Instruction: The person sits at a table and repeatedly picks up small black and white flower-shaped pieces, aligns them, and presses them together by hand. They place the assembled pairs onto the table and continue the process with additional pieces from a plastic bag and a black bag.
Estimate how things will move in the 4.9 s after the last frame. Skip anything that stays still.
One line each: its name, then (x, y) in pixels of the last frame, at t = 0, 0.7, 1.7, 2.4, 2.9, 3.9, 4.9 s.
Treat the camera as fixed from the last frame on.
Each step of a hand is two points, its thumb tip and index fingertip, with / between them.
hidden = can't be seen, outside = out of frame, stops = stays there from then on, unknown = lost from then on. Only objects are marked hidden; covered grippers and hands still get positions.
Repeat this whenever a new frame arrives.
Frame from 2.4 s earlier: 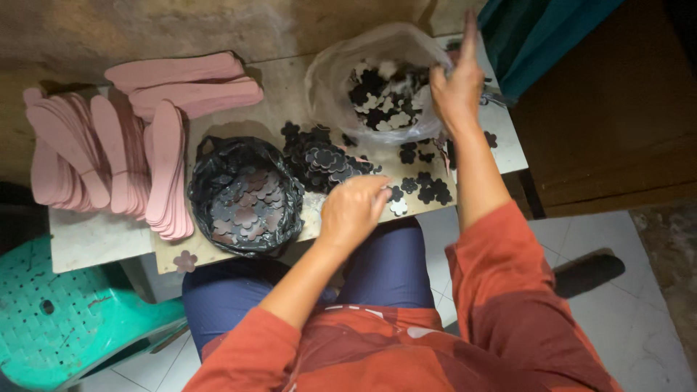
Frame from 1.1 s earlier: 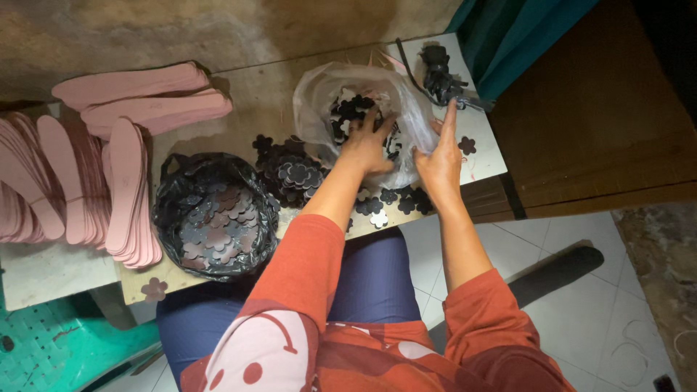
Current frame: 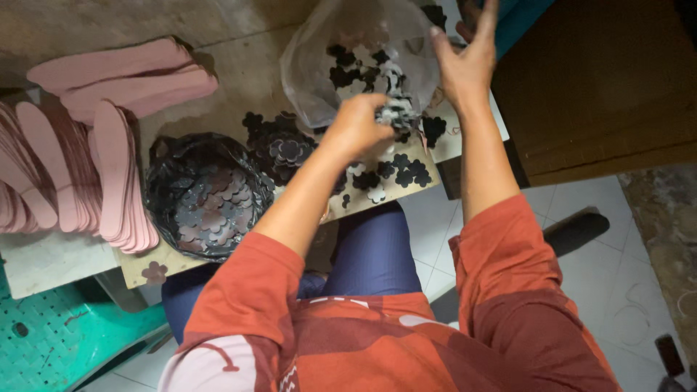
clear plastic bag of flower pieces: (359, 63) (362, 85) stops
handful of black and white flower pieces: (396, 113) (382, 161) stops
small black and white flower piece: hidden hidden hidden (417, 167) (432, 167) (288, 257) (297, 248)
left hand: (396, 126)/(397, 93) (375, 189)/(377, 181) (327, 293)/(328, 278) (305, 300)/(305, 283) (318, 292)/(320, 275) (282, 255)/(286, 242) (286, 252)/(285, 225)
right hand: (422, 14)/outside (413, 180)/(452, 147) (406, 160)/(432, 122) (409, 164)/(433, 112) (413, 167)/(449, 130) (298, 221)/(308, 190) (320, 246)/(329, 233)

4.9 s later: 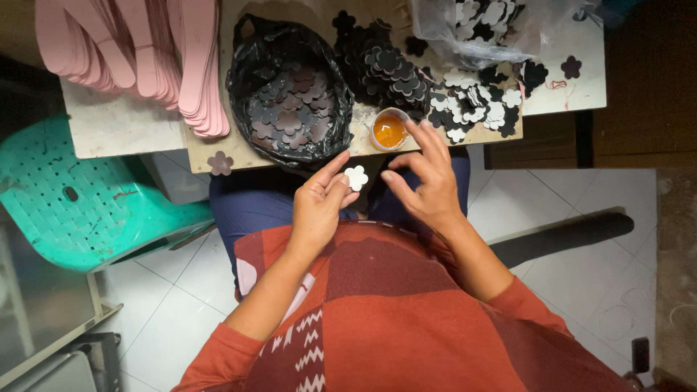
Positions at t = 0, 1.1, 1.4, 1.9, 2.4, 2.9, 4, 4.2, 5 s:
small black and white flower piece: (355, 177) (357, 185) (359, 190) (365, 179) (370, 174) (351, 167) (357, 184) (354, 189) (348, 178)
brown flower piece: hidden hidden hidden hidden (262, 109) (339, 156) (348, 184) (348, 187) (346, 177)
left hand: (346, 179)/(347, 153) (344, 183)/(345, 159) (347, 187)/(349, 164) (329, 158)/(336, 149) (271, 96)/(263, 93) (322, 150)/(317, 148) (336, 180)/(343, 166) (331, 178)/(349, 167) (320, 174)/(336, 157)
right hand: (385, 178)/(395, 168) (396, 193)/(383, 183) (393, 189)/(391, 163) (379, 182)/(389, 147) (382, 180)/(393, 145) (368, 167)/(380, 120) (374, 184)/(380, 138) (372, 189)/(375, 144) (365, 184)/(380, 142)

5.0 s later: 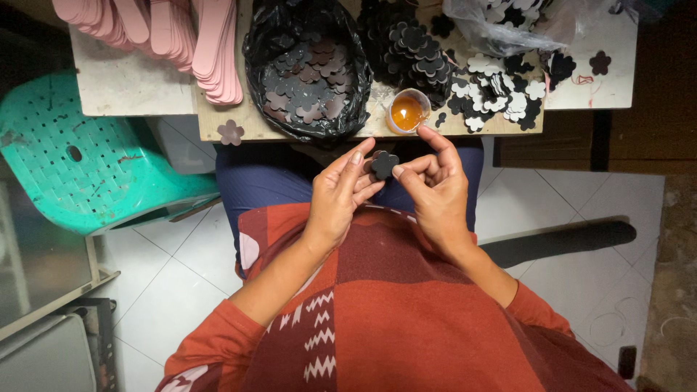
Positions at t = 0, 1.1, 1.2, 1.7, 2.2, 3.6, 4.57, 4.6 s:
left hand: (356, 157)/(371, 141) (365, 167)/(369, 145) (372, 172)/(369, 144) (367, 170)/(364, 143) (366, 165)/(359, 140) stops
right hand: (401, 171)/(420, 130) (392, 173)/(412, 134) (391, 173)/(411, 135) (389, 172)/(412, 131) (379, 168)/(399, 126) (382, 163)/(399, 124) (377, 168)/(395, 128) (377, 168)/(395, 128)

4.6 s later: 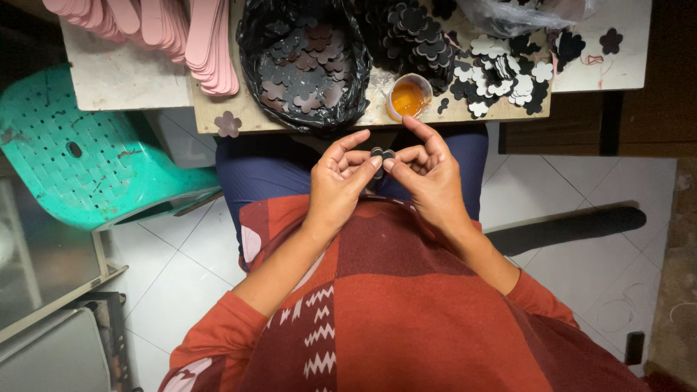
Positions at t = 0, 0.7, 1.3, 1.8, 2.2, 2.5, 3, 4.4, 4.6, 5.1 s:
small black and white flower piece: (382, 157) (373, 160) (374, 165) (376, 169) (377, 171) (383, 162) hidden hidden hidden hidden
brown flower piece: (382, 155) (373, 159) (374, 164) (376, 169) (377, 171) (383, 162) hidden hidden hidden hidden
small black and white flower piece: hidden hidden hidden hidden hidden hidden hidden (460, 113) (406, 152) (381, 145)
left hand: (375, 162)/(367, 133) (367, 159)/(357, 133) (371, 170)/(366, 147) (377, 175)/(371, 144) (378, 174)/(372, 140) (377, 171)/(362, 128) (357, 156)/(348, 125) (400, 155)/(397, 124) (413, 154)/(412, 121) (377, 145)/(379, 138)
right hand: (389, 163)/(406, 120) (393, 158)/(402, 123) (383, 171)/(398, 127) (384, 165)/(392, 128) (386, 170)/(392, 129) (397, 143)/(403, 100) outside (469, 106)/(490, 69) (430, 142)/(444, 96) (399, 127)/(416, 79)

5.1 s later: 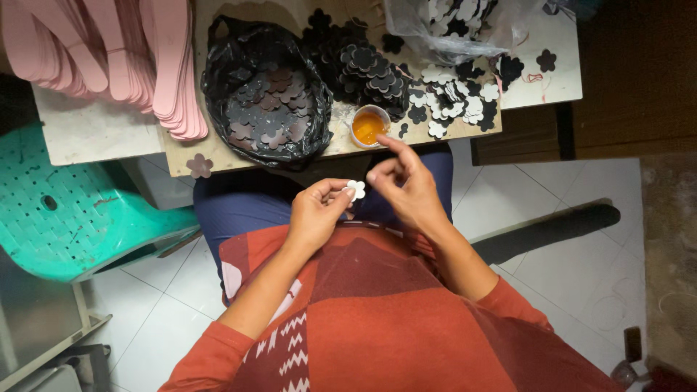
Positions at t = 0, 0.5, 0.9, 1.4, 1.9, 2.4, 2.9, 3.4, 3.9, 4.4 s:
small black and white flower piece: (355, 189) (343, 195) (335, 185) (333, 178) (342, 179) (341, 182) (343, 187) (343, 191) (355, 182) (363, 184)
left hand: (351, 190)/(353, 183) (339, 187)/(344, 177) (333, 180)/(335, 164) (328, 176)/(329, 154) (333, 179)/(334, 152) (330, 180)/(328, 153) (330, 182)/(327, 153) (333, 185)/(331, 158) (269, 99)/(262, 83) (274, 86)/(274, 46)
right hand: (368, 175)/(379, 131) (350, 145)/(364, 120) (352, 137)/(371, 121) (365, 172)/(377, 165) (357, 191)/(344, 180) (356, 195)/(343, 182) (367, 190)/(363, 169) (354, 194)/(351, 166) (371, 185)/(374, 151) (377, 188)/(381, 156)

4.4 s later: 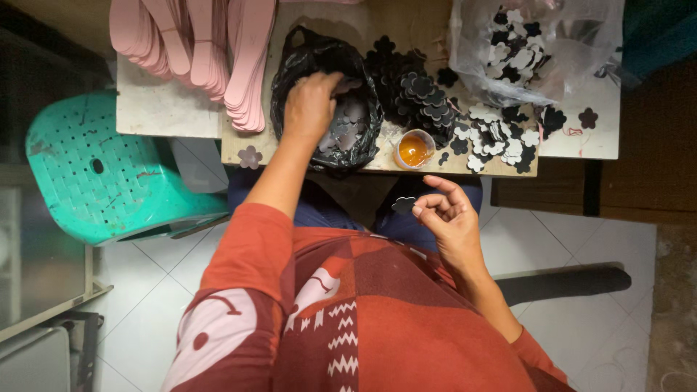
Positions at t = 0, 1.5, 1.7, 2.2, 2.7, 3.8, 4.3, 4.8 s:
small black and white flower piece: (404, 204) (388, 201) (391, 202) (386, 209) (387, 221) (377, 231) (375, 239) (373, 239)
brown flower piece: hidden (302, 116) (315, 135) (364, 195) (372, 223) (374, 226) (373, 232) (372, 235)
left hand: (340, 98)/(350, 63) (305, 114)/(300, 109) (318, 133)/(318, 121) (364, 192)/(366, 191) (368, 212)/(376, 208) (359, 210)/(376, 204) (364, 213)/(378, 211) (366, 217)/(379, 212)
right hand: (418, 210)/(426, 180) (403, 205)/(412, 175) (406, 206)/(414, 176) (402, 213)/(410, 180) (404, 224)/(408, 192) (394, 229)/(398, 198) (391, 236)/(393, 199) (388, 237)/(391, 199)

